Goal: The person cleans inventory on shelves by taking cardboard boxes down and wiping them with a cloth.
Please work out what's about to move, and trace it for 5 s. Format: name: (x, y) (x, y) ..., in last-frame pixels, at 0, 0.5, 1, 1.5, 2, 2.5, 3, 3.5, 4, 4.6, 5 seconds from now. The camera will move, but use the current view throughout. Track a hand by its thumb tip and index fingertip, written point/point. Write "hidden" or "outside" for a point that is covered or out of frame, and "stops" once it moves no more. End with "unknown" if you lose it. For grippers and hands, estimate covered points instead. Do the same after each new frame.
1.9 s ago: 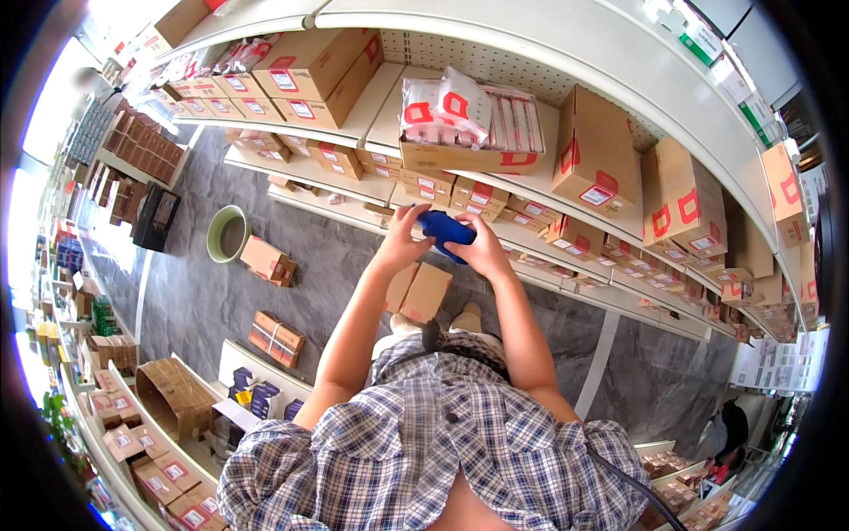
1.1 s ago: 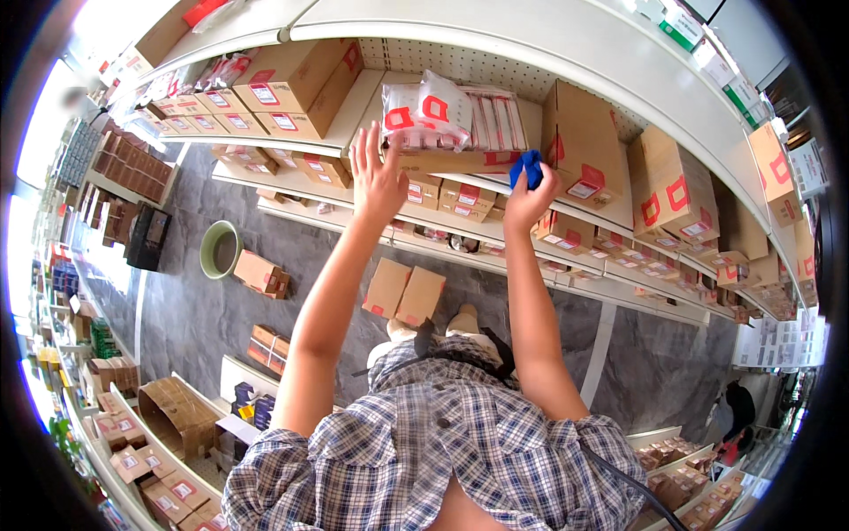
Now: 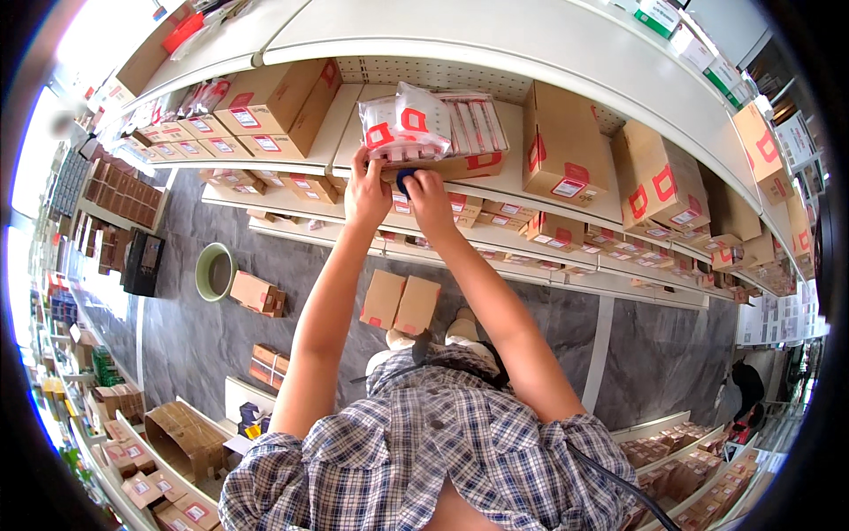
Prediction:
blue cloth: (406, 179) (491, 181) (467, 186) (486, 206) (492, 196) (499, 185) (481, 192) (444, 199) (451, 198) (459, 196) (437, 205)
open cardboard box of packaged sockets: (435, 137) (435, 137) (431, 137) (430, 140) (442, 142) (444, 144) (441, 144) (442, 143) (441, 142) (415, 142) (416, 136)
left hand: (381, 183)/(384, 159) (379, 183)/(383, 162) (377, 187)/(371, 158) (419, 209)/(401, 164) (403, 182)/(401, 146) (410, 206)/(420, 181) (405, 205)/(415, 182) (404, 206)/(415, 183) (421, 203)/(425, 184) (338, 173)/(347, 160) (415, 192)/(413, 178)
right hand: (414, 192)/(409, 180) (500, 179)/(509, 164) (473, 178)/(502, 153) (492, 197)/(501, 157) (419, 235)/(424, 197) (497, 186)/(512, 171) (486, 196)/(488, 181) (443, 218)/(441, 206) (408, 234)/(405, 221) (469, 194)/(444, 167) (445, 209)/(440, 174)

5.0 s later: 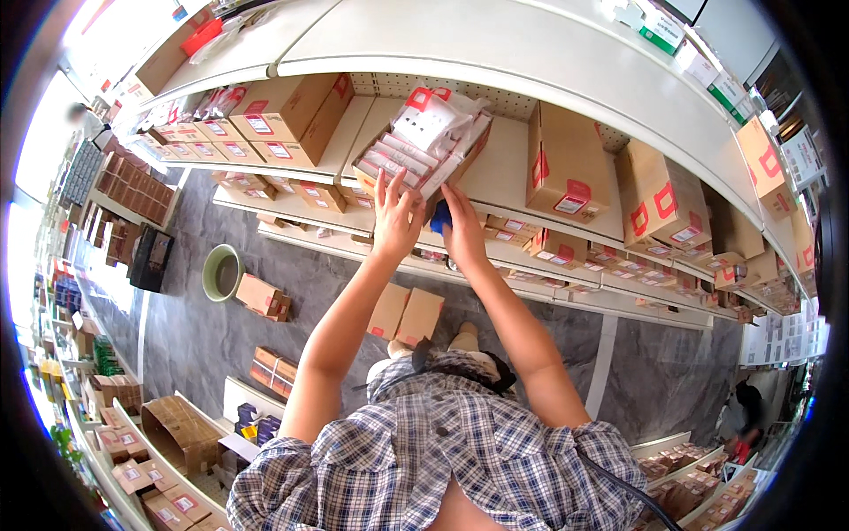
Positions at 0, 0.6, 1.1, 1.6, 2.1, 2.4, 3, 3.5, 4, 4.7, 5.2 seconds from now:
blue cloth: (440, 216) (501, 175) (458, 169) (439, 189) (431, 196) (420, 209) (437, 195) (436, 237) (483, 212) (485, 172) (455, 192)
left hand: (420, 203)/(418, 189) (391, 194)/(388, 191) (392, 191)/(389, 192) (393, 189)/(393, 188) (394, 188)/(395, 187) (391, 192)/(390, 192) (395, 193)/(392, 194) (403, 202)/(393, 194) (380, 171)/(375, 145) (435, 207)/(439, 198) (432, 208)/(438, 200)
right hand: (449, 221)/(445, 187) (506, 171)/(517, 155) (452, 180)/(459, 166) (435, 197)/(443, 182) (429, 207)/(433, 190) (425, 215)/(423, 202) (438, 202)/(443, 189) (439, 236)/(446, 220) (486, 201)/(497, 180) (491, 161)/(498, 150) (449, 197)/(466, 172)

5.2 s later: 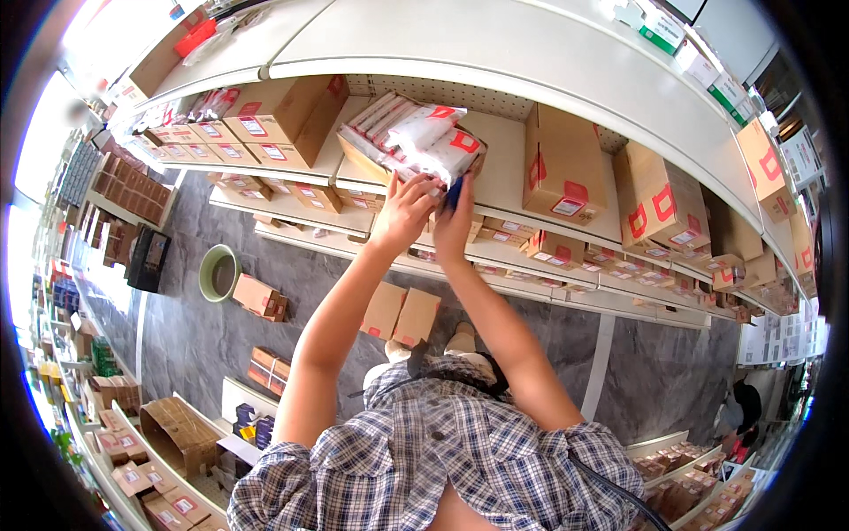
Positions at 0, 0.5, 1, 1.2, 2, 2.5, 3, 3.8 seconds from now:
blue cloth: (454, 194) (441, 232) (476, 196) (462, 190) (457, 185) (464, 217) (458, 216) (494, 186)
white socket packet with red logo: (424, 126) (424, 126) (424, 126) (433, 124) (407, 118) (416, 121) (403, 109) (398, 123)
left hand: (429, 210)/(436, 202) (433, 208)/(446, 196) (409, 163)/(400, 134) (434, 153)/(432, 124) (391, 121)/(387, 122) (412, 139)/(408, 134) (398, 129)/(400, 124) (394, 166)/(371, 166)
right hand: (448, 199)/(465, 173) (455, 222)/(461, 199) (458, 169)/(480, 145) (444, 186)/(465, 151) (449, 177)/(455, 173) (447, 190)/(455, 167) (452, 191)/(454, 185) (479, 135)/(485, 148)

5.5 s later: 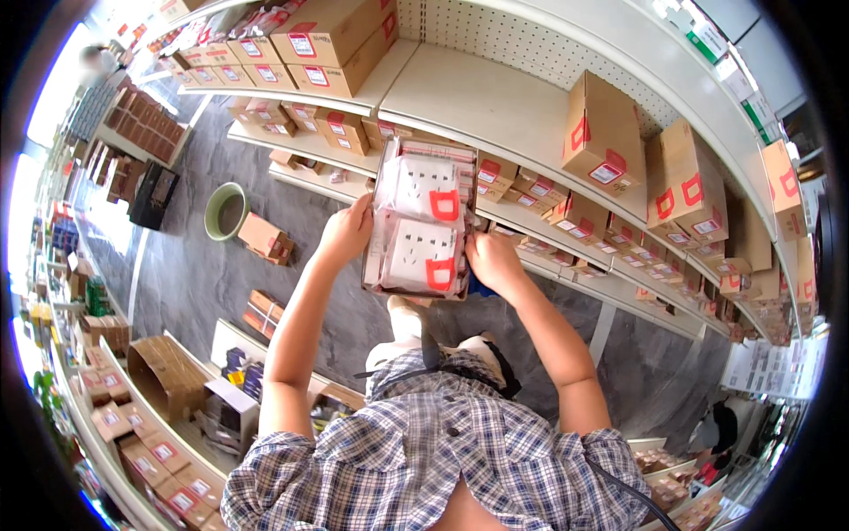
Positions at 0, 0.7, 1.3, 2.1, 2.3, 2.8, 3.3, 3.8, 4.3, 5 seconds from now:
blue cloth: (476, 283) (525, 355) (493, 334) (467, 317) (475, 322) (519, 293) (599, 226) (590, 221) (524, 259) (579, 136)
open cardboard box of packaged sockets: (421, 219) (496, 313) (475, 293) (459, 282) (460, 289) stops
white socket packet with red logo: (427, 189) (497, 301) (476, 286) (459, 280) (460, 281) hidden hidden hidden hidden hidden
closed cardboard box with red tape: (604, 133) (604, 133) (604, 133) (604, 133) (604, 133) (604, 133) (604, 133) (593, 134) (566, 150) (566, 154)
left hand: (368, 213)/(369, 198) (461, 319)/(459, 306) (454, 295)/(450, 293) (450, 292)/(447, 290) (449, 295)/(446, 297) (470, 243)/(468, 242) (570, 180)/(571, 147) (568, 153)/(546, 130) (501, 134)/(477, 114) (536, 171)/(506, 134)
right hand: (468, 242)/(474, 249) (520, 330)/(523, 335) (487, 311)/(489, 314) (469, 298)/(473, 299) (473, 302)/(477, 309) (530, 273)/(528, 272) (610, 201)/(635, 190) (598, 195)/(616, 172) (526, 234)/(560, 196) (585, 109)/(593, 100)

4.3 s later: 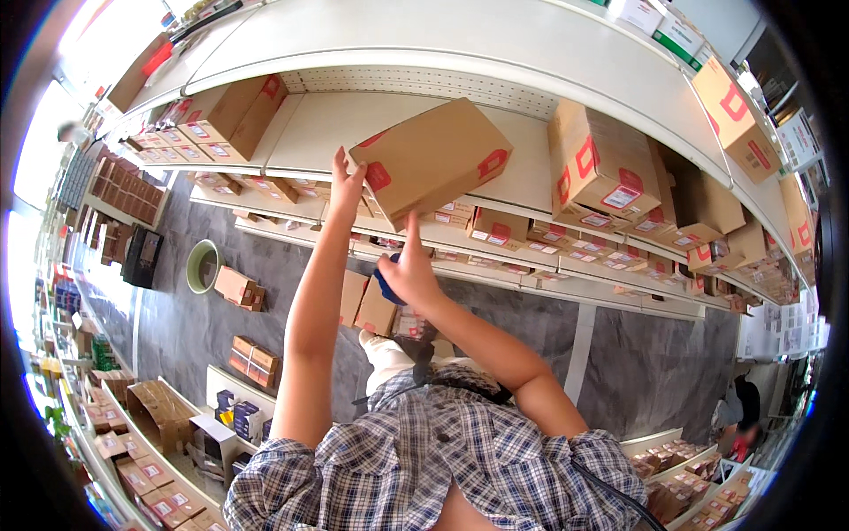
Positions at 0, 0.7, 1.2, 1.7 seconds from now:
blue cloth: (389, 280) (431, 142) (397, 135) (445, 118)
left hand: (367, 162)/(349, 148) (402, 189)/(367, 161) (411, 214)/(377, 167) (409, 213)/(379, 168)
right hand: (387, 255)/(422, 209) (429, 111)/(441, 98) (396, 147)/(399, 134) (438, 122)/(438, 118)

